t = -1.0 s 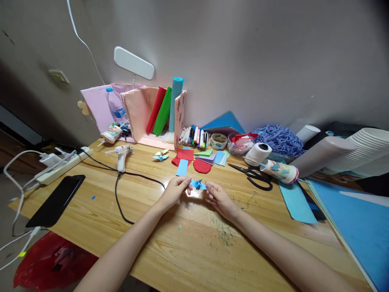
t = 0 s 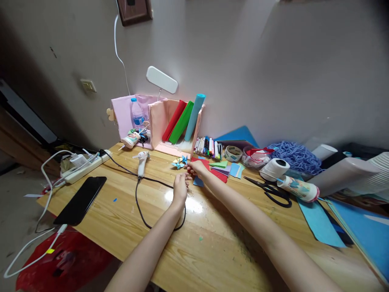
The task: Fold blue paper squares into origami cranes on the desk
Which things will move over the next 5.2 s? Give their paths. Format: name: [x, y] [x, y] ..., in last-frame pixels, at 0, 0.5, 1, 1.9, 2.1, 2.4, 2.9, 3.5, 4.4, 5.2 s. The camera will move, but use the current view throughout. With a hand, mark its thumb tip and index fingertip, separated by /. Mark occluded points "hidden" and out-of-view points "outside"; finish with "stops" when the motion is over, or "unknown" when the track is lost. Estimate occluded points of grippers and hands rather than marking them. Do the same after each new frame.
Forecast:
purple paper square: [221, 170] [216, 166] [220, 168] [215, 191] [215, 195] [213, 199] [217, 199] [213, 217] [216, 213] [169, 214]
left hand: [186, 173]/[188, 175] [196, 184]/[201, 183] [201, 188]/[205, 187] [217, 188]/[214, 181] [220, 191]/[219, 190] [224, 197]/[226, 196] [215, 194]/[217, 193] [96, 195]/[77, 187] [80, 209]/[78, 193] [90, 202]/[84, 195]
right hand: [184, 162]/[185, 162] [220, 168]/[213, 167] [235, 177]/[228, 174] [229, 189]/[225, 187] [225, 199]/[222, 193] [222, 208]/[213, 201] [228, 196]/[219, 191] [217, 218]/[207, 213] [217, 215]/[209, 210] [165, 211]/[157, 214]

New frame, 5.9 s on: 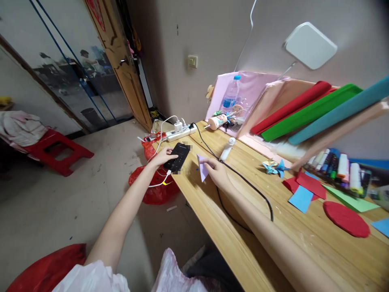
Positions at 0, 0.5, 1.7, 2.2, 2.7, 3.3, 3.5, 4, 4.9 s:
purple paper square: [203, 166] [202, 165] [203, 166] [204, 165] [306, 222] [330, 244] [338, 244] [337, 246] [365, 257]
left hand: [179, 157]/[176, 151] [180, 155]/[176, 150] [178, 156]/[175, 149] [181, 153]/[177, 147] [302, 208]/[310, 211] [339, 228]/[326, 228] [350, 236]/[338, 231] [348, 240]/[338, 237] [365, 252]/[341, 253]
right hand: [207, 165]/[200, 164] [205, 163]/[200, 163] [207, 163]/[201, 163] [209, 161]/[203, 161] [316, 226]/[304, 217] [364, 257]/[334, 238] [366, 256]/[338, 234] [347, 261]/[343, 252] [355, 258]/[366, 267]

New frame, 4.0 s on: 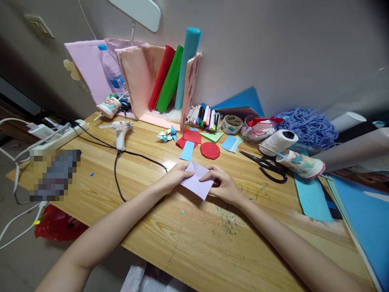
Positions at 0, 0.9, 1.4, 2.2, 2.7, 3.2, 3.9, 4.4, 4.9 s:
purple paper square: [198, 180] [207, 178] [203, 180] [203, 183] [205, 182] [206, 181] stops
left hand: [199, 173]/[199, 173] [205, 176]/[198, 184] [202, 176]/[199, 180] [205, 181]/[200, 179] [206, 182]/[203, 180] [207, 180]/[204, 179] [202, 176]/[203, 176] stops
right hand: [203, 187]/[201, 182] [203, 183]/[210, 184] [208, 174]/[208, 169] [207, 174]/[208, 176] [208, 174]/[209, 174] [209, 173]/[208, 174] [215, 167]/[209, 172] [217, 166]/[208, 170] [213, 169]/[207, 170]

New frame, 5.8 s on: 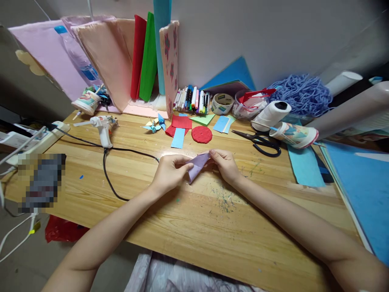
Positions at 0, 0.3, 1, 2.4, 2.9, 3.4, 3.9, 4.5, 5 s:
purple paper square: [197, 166] [196, 165] [188, 151] [193, 161] [192, 162] [191, 158] [194, 162] [196, 166] [183, 152]
left hand: [195, 165]/[198, 162] [195, 165]/[196, 162] [187, 153]/[185, 156] [193, 159]/[191, 161] [192, 159]/[190, 161] [188, 155]/[189, 155] [194, 158]/[188, 163] [196, 162]/[194, 167] [183, 149]/[177, 154]
right hand: [209, 150]/[200, 157] [206, 152]/[201, 155] [195, 173]/[190, 160] [202, 157]/[198, 154] [202, 158]/[201, 154] [205, 152]/[202, 151] [202, 158]/[201, 161] [198, 163]/[202, 166] [203, 154]/[203, 156]

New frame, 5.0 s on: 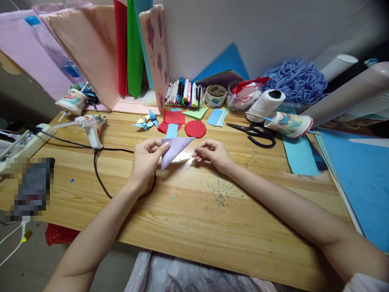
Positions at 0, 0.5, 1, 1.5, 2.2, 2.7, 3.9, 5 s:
purple paper square: [174, 149] [183, 158] [182, 160] [187, 165] [194, 164] [192, 162] [191, 160] [189, 155]
left hand: [173, 146]/[169, 151] [182, 153]/[177, 158] [184, 155]/[175, 159] [189, 162]/[178, 163] [195, 165]/[186, 167] [194, 166]/[186, 166] [194, 165]/[185, 165] [191, 158]/[180, 160]
right hand: [195, 150]/[196, 152] [193, 157]/[192, 160] [197, 150]/[196, 163] [192, 153]/[197, 158] [194, 152]/[197, 162] [191, 156]/[192, 160] [191, 156]/[192, 161] [189, 164]/[188, 164]

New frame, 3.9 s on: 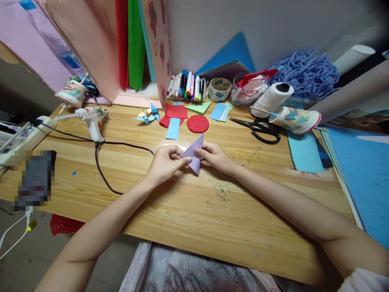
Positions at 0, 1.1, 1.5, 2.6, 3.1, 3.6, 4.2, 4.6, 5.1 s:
purple paper square: [194, 154] [192, 149] [187, 144] [183, 140] [182, 145] [188, 161] [192, 162] [191, 160] [189, 156]
left hand: [197, 160]/[187, 159] [193, 152]/[182, 154] [190, 150]/[181, 153] [184, 144]/[177, 149] [190, 153]/[187, 149] [191, 155]/[188, 157] [190, 157]/[192, 162] [187, 155]/[189, 161] [184, 151]/[185, 156]
right hand: [194, 151]/[194, 156] [191, 159]/[190, 158] [191, 159]/[187, 156] [192, 159]/[186, 152] [195, 149]/[196, 153] [196, 155]/[197, 159] [195, 156]/[196, 156] [199, 153]/[206, 152] [196, 153]/[196, 149]

